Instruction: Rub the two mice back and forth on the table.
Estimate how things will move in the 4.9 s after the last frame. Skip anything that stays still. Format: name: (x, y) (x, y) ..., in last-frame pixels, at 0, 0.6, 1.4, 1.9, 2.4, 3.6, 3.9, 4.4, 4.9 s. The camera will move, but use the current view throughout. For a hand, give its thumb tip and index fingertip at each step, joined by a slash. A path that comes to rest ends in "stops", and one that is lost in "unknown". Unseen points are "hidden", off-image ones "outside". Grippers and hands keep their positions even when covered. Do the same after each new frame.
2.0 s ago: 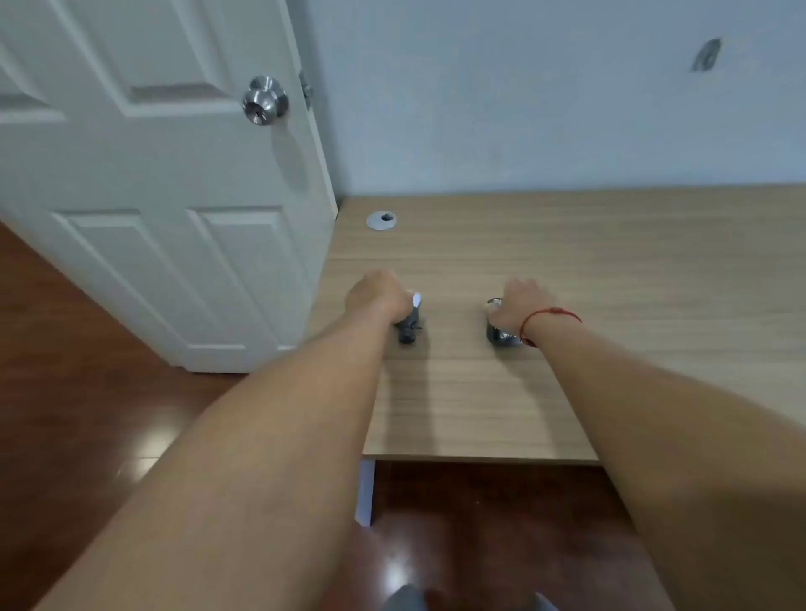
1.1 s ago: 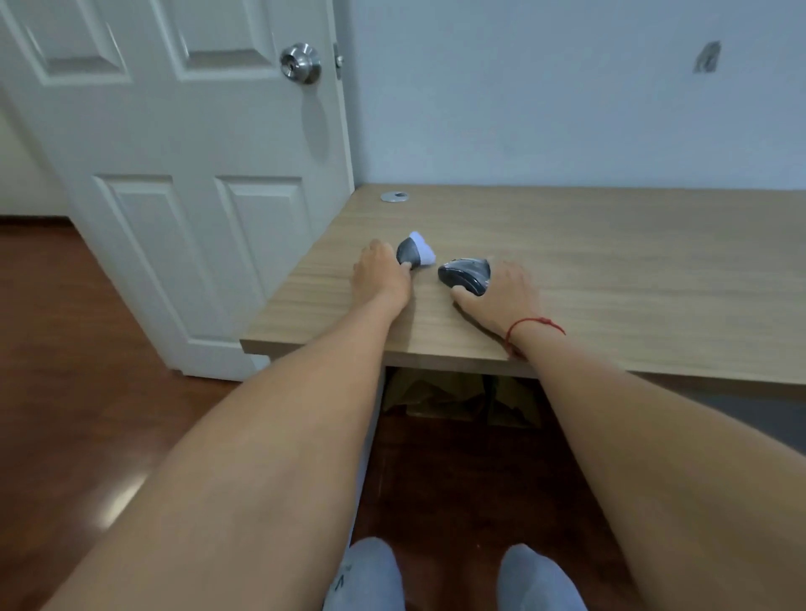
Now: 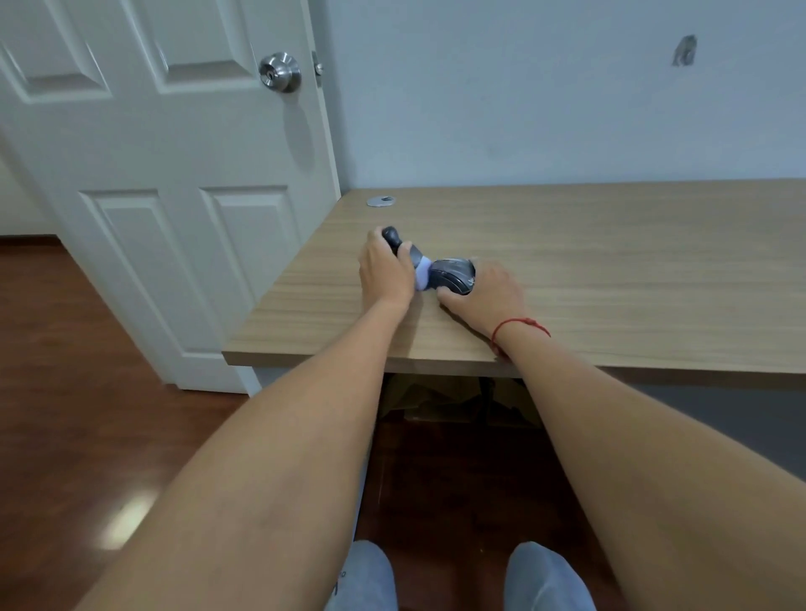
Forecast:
black-handled brush with white bristles: (405, 256) (411, 248) (413, 255) (427, 239) (429, 240) (434, 240) (423, 235) (427, 237) (410, 252)
left hand: (402, 242)/(389, 236) (405, 234)/(396, 237) (408, 240)/(400, 243) (424, 225)/(416, 232) (430, 226)/(423, 234) (436, 230)/(429, 238) (423, 222)/(418, 241) (421, 220)/(415, 243) (406, 236)/(399, 247)
right hand: (436, 291)/(457, 278) (434, 286)/(456, 274) (439, 290)/(456, 271) (438, 289)/(456, 269) (436, 290)/(454, 267) (445, 288)/(464, 251) (444, 289)/(457, 249) stops

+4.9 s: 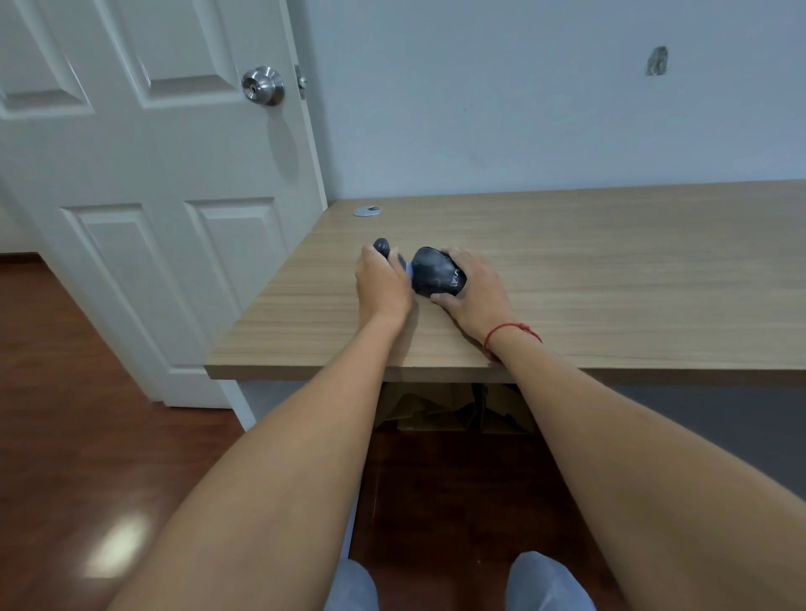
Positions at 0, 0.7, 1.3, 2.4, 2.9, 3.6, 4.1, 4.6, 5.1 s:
black-handled brush with white bristles: (394, 259) (393, 260) (402, 258) (430, 241) (410, 254) (428, 249) (422, 250) (423, 250) (427, 258)
black computer mouse: (437, 272) (437, 272) (443, 272) (450, 277) (448, 278) (459, 275) (453, 277) (461, 274) (460, 274)
left hand: (390, 243)/(383, 255) (385, 244)/(380, 258) (401, 241)/(396, 259) (431, 233)/(425, 244) (413, 240)/(407, 257) (429, 237)/(424, 254) (419, 231)/(413, 253) (421, 230)/(415, 251) (427, 236)/(418, 255)
right hand: (431, 296)/(439, 253) (430, 296)/(439, 253) (433, 292)/(452, 257) (423, 298)/(443, 281) (427, 284)/(458, 283) (435, 281)/(464, 284) (469, 269)/(466, 247) (457, 261)/(464, 264) (459, 261)/(471, 256)

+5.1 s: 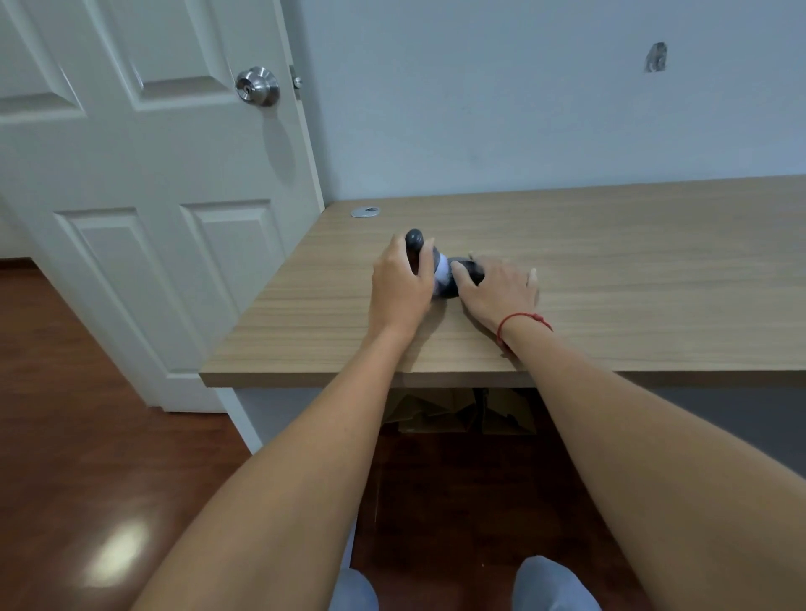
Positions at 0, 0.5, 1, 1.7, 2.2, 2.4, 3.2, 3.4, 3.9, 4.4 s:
black-handled brush with white bristles: (427, 261) (412, 262) (413, 248) (419, 244) (411, 256) (430, 252) (410, 256) (421, 270) (416, 269) (414, 266)
left hand: (427, 238)/(418, 258) (414, 244)/(406, 260) (414, 233)/(407, 251) (419, 232)/(412, 248) (414, 243)/(406, 258) (431, 239)/(422, 260) (410, 242)/(405, 263) (417, 241)/(410, 270) stops
right hand: (460, 264)/(472, 259) (456, 264)/(467, 261) (458, 272)/(466, 274) (446, 283)/(459, 276) (448, 278)/(455, 283) (444, 269)/(468, 275) (460, 265)/(465, 259) (460, 264)/(465, 262) (444, 271)/(462, 259) (444, 278)/(458, 261)

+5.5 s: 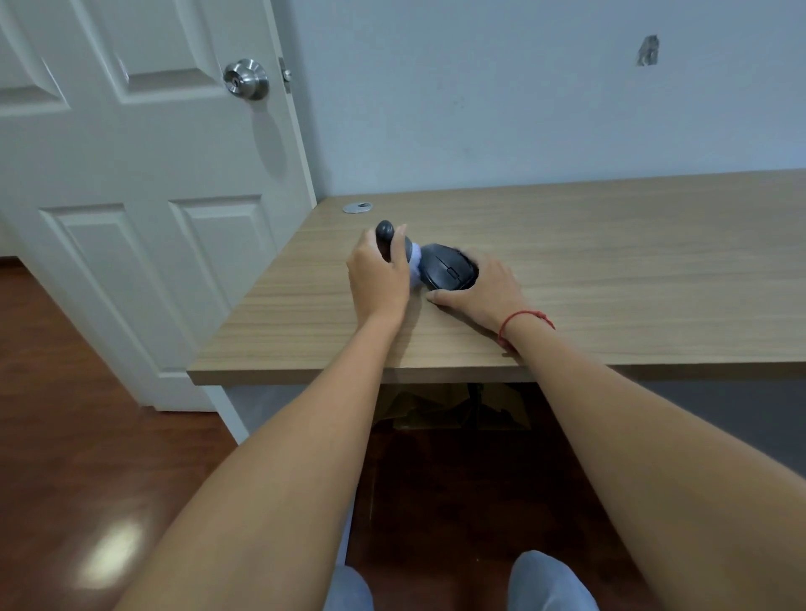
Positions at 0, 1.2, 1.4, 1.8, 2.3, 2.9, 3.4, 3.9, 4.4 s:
black-handled brush with white bristles: (399, 248) (400, 245) (415, 242) (395, 256) (424, 227) (385, 237) (387, 247) (389, 248) (418, 222)
left hand: (399, 225)/(393, 249) (401, 226)/(395, 248) (418, 230)/(410, 245) (393, 234)/(390, 250) (424, 212)/(418, 228) (377, 218)/(378, 242) (384, 225)/(383, 247) (388, 229)/(385, 248) (418, 195)/(411, 217)
right hand: (426, 294)/(447, 258) (434, 297)/(446, 248) (431, 291)/(446, 247) (434, 294)/(444, 245) (434, 282)/(448, 251) stops

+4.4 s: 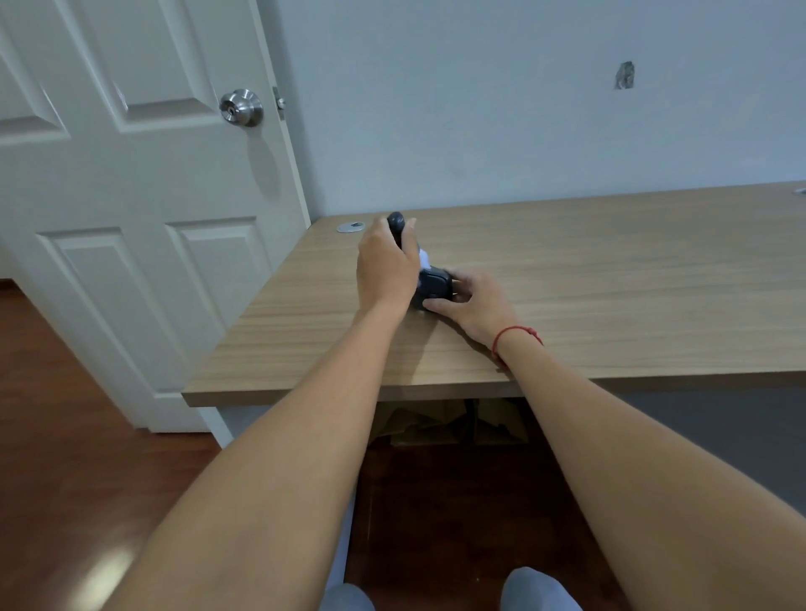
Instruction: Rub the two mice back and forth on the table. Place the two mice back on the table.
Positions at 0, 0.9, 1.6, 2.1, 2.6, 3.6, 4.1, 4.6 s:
black-handled brush with white bristles: (407, 243) (399, 243) (406, 269) (396, 272) (417, 270) (371, 261) (393, 278) (424, 258)
left hand: (407, 218)/(400, 239) (396, 224)/(389, 251) (405, 252)/(392, 277) (400, 249)/(389, 274) (420, 248)/(407, 271) (372, 245)/(370, 264) (392, 250)/(381, 280) (436, 240)/(429, 241)
right hand: (425, 303)/(429, 274) (431, 301)/(442, 267) (408, 299)/(444, 293) (412, 305)/(441, 292) (422, 307)/(443, 287) (428, 314)/(440, 286) (441, 273)/(461, 264) (418, 300)/(464, 255)

